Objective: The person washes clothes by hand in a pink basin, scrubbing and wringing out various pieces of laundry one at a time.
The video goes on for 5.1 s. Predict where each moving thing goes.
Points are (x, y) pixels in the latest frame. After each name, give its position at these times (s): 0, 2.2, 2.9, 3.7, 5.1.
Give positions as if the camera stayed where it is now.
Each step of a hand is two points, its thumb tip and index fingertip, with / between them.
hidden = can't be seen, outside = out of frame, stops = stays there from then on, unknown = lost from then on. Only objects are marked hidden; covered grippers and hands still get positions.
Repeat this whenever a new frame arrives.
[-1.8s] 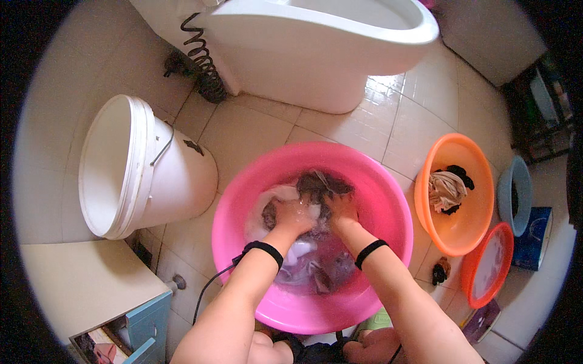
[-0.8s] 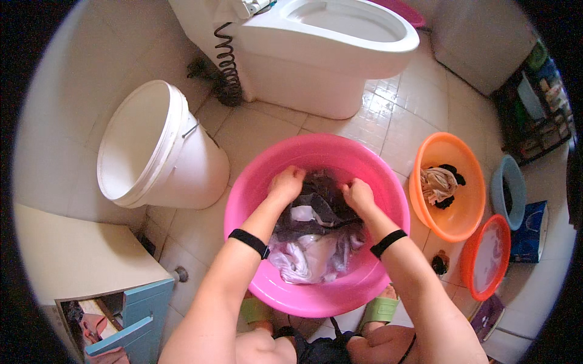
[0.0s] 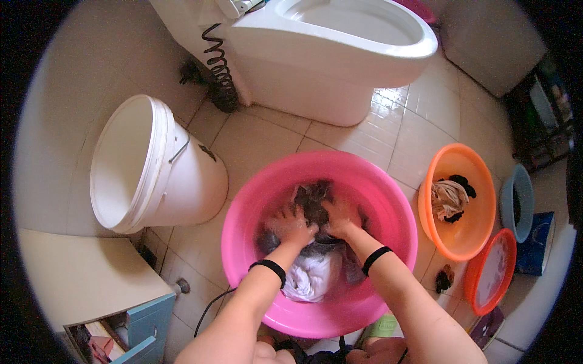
dark gray garment with white trim: (314, 209) (326, 238) (319, 218) (317, 222) (306, 218)
left hand: (314, 226)/(295, 200) (316, 220)/(314, 216) (312, 241)/(308, 207) (286, 228)/(277, 217) (264, 233)/(265, 229)
right hand: (326, 226)/(323, 201) (337, 211)/(344, 205) (319, 233)/(327, 207) (354, 219)/(353, 214) (353, 219)/(352, 213)

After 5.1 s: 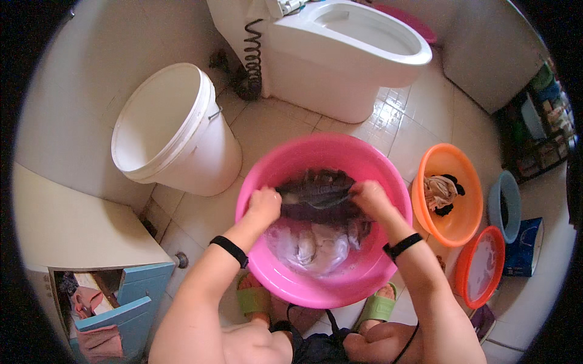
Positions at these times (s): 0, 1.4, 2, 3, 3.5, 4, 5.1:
left hand: (277, 209)/(278, 206) (321, 219)/(314, 188) (302, 218)/(308, 209) (300, 187)/(312, 168) (315, 221)/(309, 191) (307, 208)/(314, 191) (314, 226)/(308, 197)
right hand: (358, 201)/(357, 197) (324, 222)/(321, 190) (342, 210)/(352, 192) (346, 185)/(345, 173) (330, 226)/(325, 192) (343, 202)/(337, 193) (326, 224)/(325, 192)

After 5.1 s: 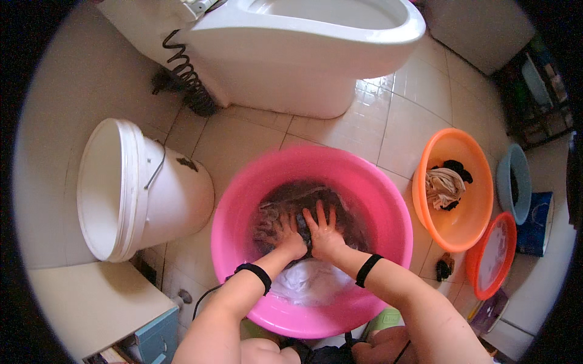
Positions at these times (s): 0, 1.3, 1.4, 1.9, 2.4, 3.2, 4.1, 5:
dark gray garment with white trim: (306, 217) (349, 232) (341, 238) (311, 248) (351, 272) (291, 294) (305, 285) (301, 268)
left hand: (301, 243)/(289, 212) (362, 270)/(302, 204) (344, 267)/(295, 215) (292, 293)/(284, 282) (314, 341)/(292, 310) (290, 278)/(291, 270) (259, 247)/(278, 241) (315, 293)/(308, 288)
right hand: (313, 242)/(306, 209) (325, 229)/(287, 230) (322, 233)/(287, 236) (320, 262)/(276, 285) (324, 279)/(306, 287) (302, 345)/(279, 344) (307, 315)/(284, 300) (298, 352)/(286, 346)

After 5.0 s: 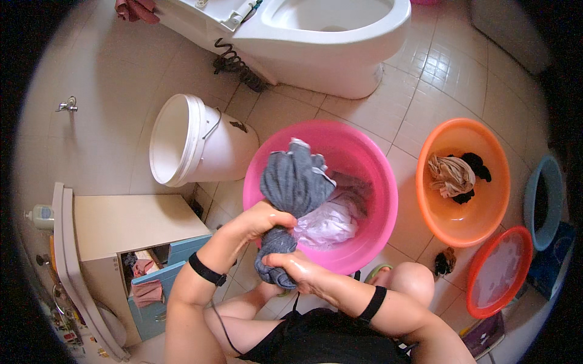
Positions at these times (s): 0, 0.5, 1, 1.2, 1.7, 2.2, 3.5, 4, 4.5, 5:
dark gray garment with white trim: (290, 200) (326, 202) (301, 203) (300, 221) (289, 220) (275, 243) (293, 259) (286, 268) (294, 267) (319, 204)
left hand: (294, 221)/(294, 219) (311, 213)/(307, 202) (295, 220)/(289, 185) (297, 239)/(292, 203) (254, 202)/(274, 181) (279, 188)/(288, 164) (245, 207)/(271, 179) (302, 223)/(295, 213) (307, 218)/(312, 214) (293, 160)/(288, 152)
right hand: (266, 258)/(265, 258) (284, 232)/(287, 239) (306, 213)/(299, 217) (300, 201)/(292, 204) (296, 204)/(281, 199) (285, 227)/(267, 229) (298, 223)/(267, 220) (265, 243)/(265, 244) (273, 232)/(275, 229) (295, 207)/(305, 185)

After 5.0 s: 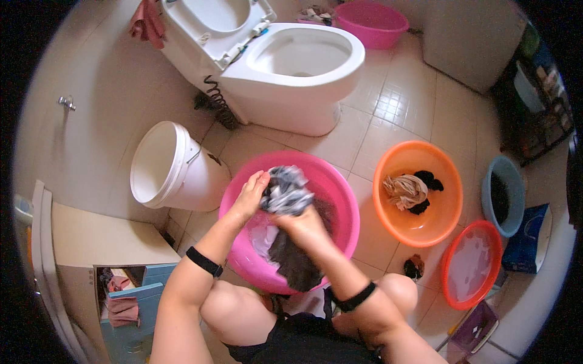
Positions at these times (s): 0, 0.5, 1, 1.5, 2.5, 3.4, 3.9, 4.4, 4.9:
dark gray garment with white trim: (291, 218) (376, 204) stops
small gray-purple cloth: (323, 214) (323, 214) (317, 216) (319, 197) (307, 208) (322, 212) (307, 208) (301, 219) (313, 215)
white garment: (264, 238) (264, 238) (264, 238) (264, 238) (264, 238) (264, 238) (264, 238) (289, 247) (265, 238)
left hand: (268, 183)/(261, 179) (295, 215)/(295, 212) (308, 214)/(315, 217) (303, 198)/(307, 200) (299, 194)/(308, 197) (310, 195)/(312, 197) (305, 201)/(311, 202) (312, 263)/(314, 263) (303, 214)/(307, 203)
right hand: (272, 218)/(279, 202) (345, 214)/(352, 196) (311, 228)/(318, 215) (321, 211)/(331, 200) (315, 204)/(325, 200) (319, 210)/(327, 204) (302, 196)/(309, 195) (309, 228)/(311, 215) (305, 226)/(305, 216)

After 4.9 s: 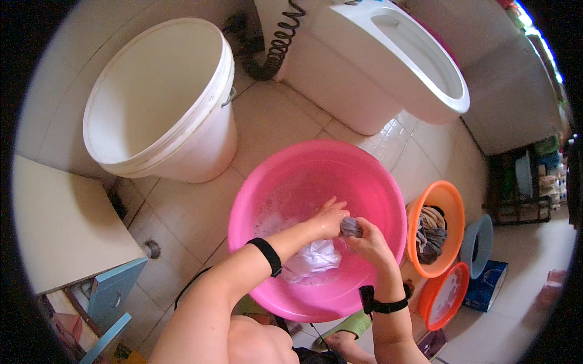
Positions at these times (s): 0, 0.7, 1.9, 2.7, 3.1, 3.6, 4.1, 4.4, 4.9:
small gray-purple cloth: (351, 227) (356, 206) (372, 254) (345, 241) (389, 236) (440, 228) stops
white garment: (312, 258) (312, 258) (312, 258) (312, 258) (310, 255) (311, 243) (329, 218) (320, 230) (328, 228)
left hand: (339, 224)/(347, 212) (343, 208)/(351, 204) (354, 264)/(382, 260) (330, 252)/(330, 247) (313, 239)/(314, 227) (316, 226)/(316, 219) (330, 243)/(337, 237) (322, 291)/(316, 279) (329, 237)/(319, 235)
right hand: (343, 241)/(342, 228) (363, 218)/(340, 224) (351, 267)/(359, 274) (343, 246)/(346, 248) (433, 233)/(450, 215) (329, 247)/(330, 234) (355, 240)/(358, 227) (341, 223)/(342, 207) (348, 221)/(356, 214)

